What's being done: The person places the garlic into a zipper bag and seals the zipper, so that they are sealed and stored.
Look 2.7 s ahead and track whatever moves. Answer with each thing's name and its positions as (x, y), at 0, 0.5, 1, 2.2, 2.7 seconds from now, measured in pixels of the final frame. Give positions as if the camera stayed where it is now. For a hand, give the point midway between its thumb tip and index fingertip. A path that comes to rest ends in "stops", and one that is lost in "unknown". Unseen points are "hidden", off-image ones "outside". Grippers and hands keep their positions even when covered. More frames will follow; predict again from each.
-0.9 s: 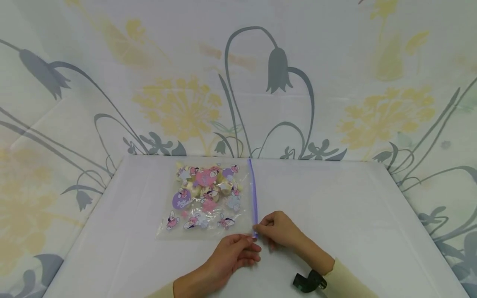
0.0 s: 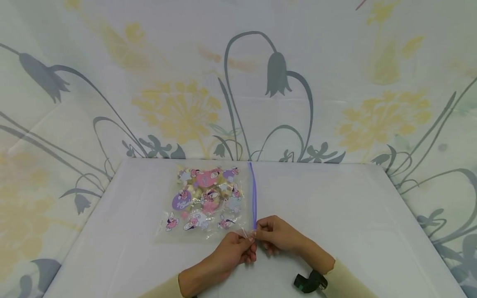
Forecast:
right hand: (259, 238) (258, 232) (259, 220) (260, 177) (262, 166)

